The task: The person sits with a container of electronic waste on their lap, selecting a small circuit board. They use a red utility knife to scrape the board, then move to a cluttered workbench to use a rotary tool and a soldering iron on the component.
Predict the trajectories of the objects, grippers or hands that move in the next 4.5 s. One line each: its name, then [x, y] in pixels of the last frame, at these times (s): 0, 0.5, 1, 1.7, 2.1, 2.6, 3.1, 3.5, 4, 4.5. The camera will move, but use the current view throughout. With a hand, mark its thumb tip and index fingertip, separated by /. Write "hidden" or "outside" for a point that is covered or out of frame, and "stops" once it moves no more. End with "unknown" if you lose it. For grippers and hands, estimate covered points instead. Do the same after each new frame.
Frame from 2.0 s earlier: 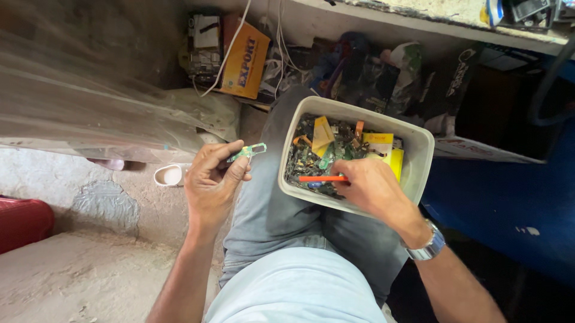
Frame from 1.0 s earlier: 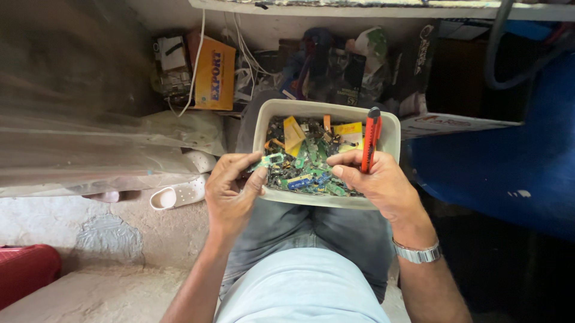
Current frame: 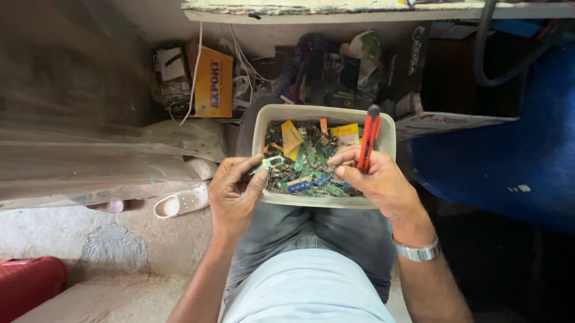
small green circuit board with loop: [268, 163] [268, 164] [266, 163] [268, 163] [268, 163] [269, 163] [269, 165] [265, 165] [221, 166] [226, 171]
red utility knife: [368, 140] [377, 161] [371, 159] [353, 161] [373, 151] [378, 145] [344, 155] [361, 161] [276, 193] [283, 186]
left hand: [265, 174]/[260, 157] [265, 174]/[260, 157] [264, 174]/[259, 157] [264, 174]/[260, 157] [265, 173]/[261, 157] [265, 174]/[261, 158] [265, 174]/[262, 159] [259, 175]/[258, 160] [205, 173]/[214, 163] [211, 178]/[219, 167]
right hand: [338, 172]/[331, 166] [343, 173]/[337, 164] [339, 173]/[333, 163] [334, 173]/[330, 162] [341, 175]/[338, 161] [339, 165]/[343, 152] [336, 170]/[338, 160] [341, 162]/[344, 155] [292, 188]/[268, 171] [298, 178]/[288, 167]

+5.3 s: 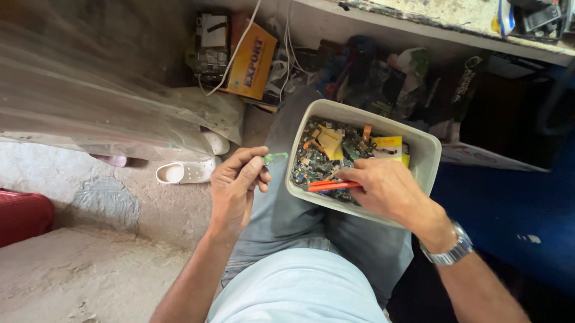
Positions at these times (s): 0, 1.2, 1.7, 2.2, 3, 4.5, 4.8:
small green circuit board with loop: [271, 158] [273, 161] [281, 160] [275, 158] [276, 163] [289, 161] [283, 153]
red utility knife: [333, 186] [320, 174] [315, 168] [327, 170] [370, 151] [439, 179] [477, 117]
plastic container of electronic scrap: [363, 162] [363, 162] [363, 162] [363, 162] [363, 162] [360, 162] [395, 103]
left hand: [257, 161]/[265, 152] [258, 165]/[266, 155] [268, 163]/[274, 154] [262, 162]/[269, 153] [265, 167]/[271, 157] [276, 166]/[280, 154] [269, 160]/[273, 148]
right hand: [352, 189]/[341, 175] [335, 179]/[321, 157] [331, 171]/[314, 150] [335, 176]/[338, 163] [361, 165]/[362, 175] [422, 181]/[423, 179] [457, 131]/[458, 151]

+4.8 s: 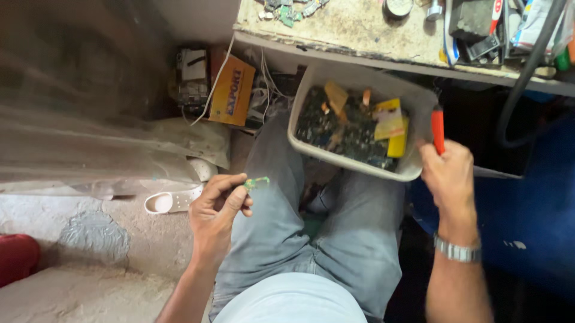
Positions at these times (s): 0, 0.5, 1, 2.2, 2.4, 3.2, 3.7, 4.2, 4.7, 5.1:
small green circuit board with loop: [254, 183] [280, 179] [291, 163] [308, 154] [312, 133] [276, 149] [319, 131] [366, 84] [344, 75] [323, 61]
red utility knife: [438, 130] [412, 86] [409, 95] [394, 144] [436, 114] outside outside stops
plastic container of electronic scrap: [362, 121] [353, 98] [355, 98] [363, 90] stops
left hand: [241, 192]/[244, 179] [269, 184]/[274, 174] [281, 169]/[285, 158] [296, 167]/[307, 167] [302, 142]/[315, 142] [268, 156]/[277, 151] [306, 142]/[311, 125] [350, 84]/[362, 43] [325, 88]/[323, 64] [315, 80]/[311, 61]
right hand: [422, 144]/[426, 162] [400, 97]/[404, 108] [394, 111]/[404, 125] [357, 166]/[361, 137] [403, 147]/[409, 109] outside outside [384, 103]/[378, 90] [411, 63]/[417, 47] [440, 30]/[487, 4]

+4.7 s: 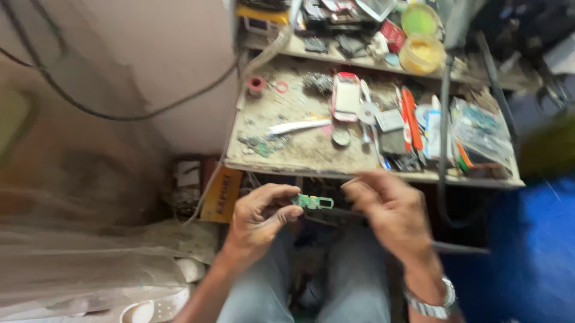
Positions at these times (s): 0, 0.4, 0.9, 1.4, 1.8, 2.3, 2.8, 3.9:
small green circuit board with loop: [313, 202] [293, 193] [288, 188] [288, 188] [288, 190] [286, 189] [283, 186] [290, 180]
grey rectangular block: [392, 141] [392, 141] [405, 147] [389, 149] [313, 179] [312, 176] [313, 175] [322, 173]
white phone battery: [389, 120] [389, 120] [387, 138] [391, 144] [395, 148] stops
left hand: [299, 212]/[296, 194] [292, 206]/[288, 191] [288, 200]/[283, 186] [287, 197]/[283, 183] [289, 200]/[287, 186] [284, 202]/[276, 180] [282, 203]/[274, 178] [283, 188]/[286, 177]
right hand: [360, 191]/[364, 178] [381, 162]/[408, 147] [407, 161]/[425, 145] [400, 171]/[417, 153] [321, 200]/[333, 178] [321, 201]/[333, 177] [338, 216]/[349, 195] [338, 194]/[349, 169]

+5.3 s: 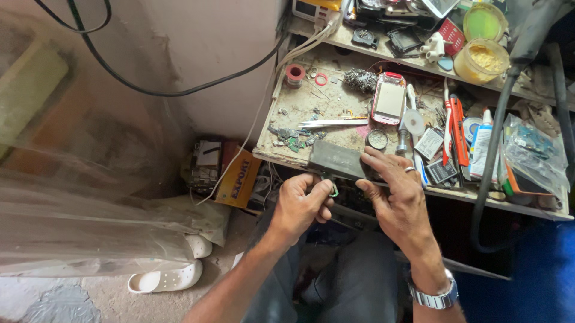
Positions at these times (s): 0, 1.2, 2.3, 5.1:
metal tweezers: [335, 123] [338, 124] [300, 288] [273, 240]
left hand: [328, 182]/[331, 193] [332, 131]/[322, 123] [316, 291]/[317, 286] [275, 240]/[276, 239]
right hand: [357, 183]/[365, 155] [390, 238]/[398, 224] [332, 303]/[328, 287] [567, 37]/outside

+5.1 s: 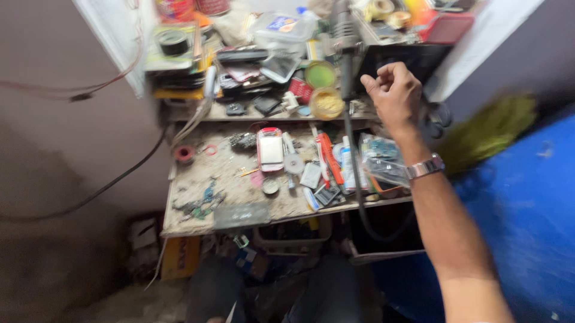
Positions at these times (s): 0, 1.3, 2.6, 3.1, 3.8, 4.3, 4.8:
metal tweezers: [231, 313] [285, 319] [209, 279] [210, 272] [224, 269] [207, 261] [214, 248]
hot air gun with hose: [346, 49] [313, 276] [291, 188] [274, 190] hidden hidden hidden
left hand: [233, 312]/[235, 309] outside/[313, 309] [203, 284]/[212, 291] [202, 273]/[213, 281] [213, 281]/[221, 275] [195, 277]/[205, 267] [204, 261]/[215, 259]
right hand: [366, 82]/[383, 78] outside [236, 207]/[256, 193] [212, 204]/[231, 191] [169, 198]/[185, 205] [196, 214]/[209, 218] [190, 233]/[204, 233]

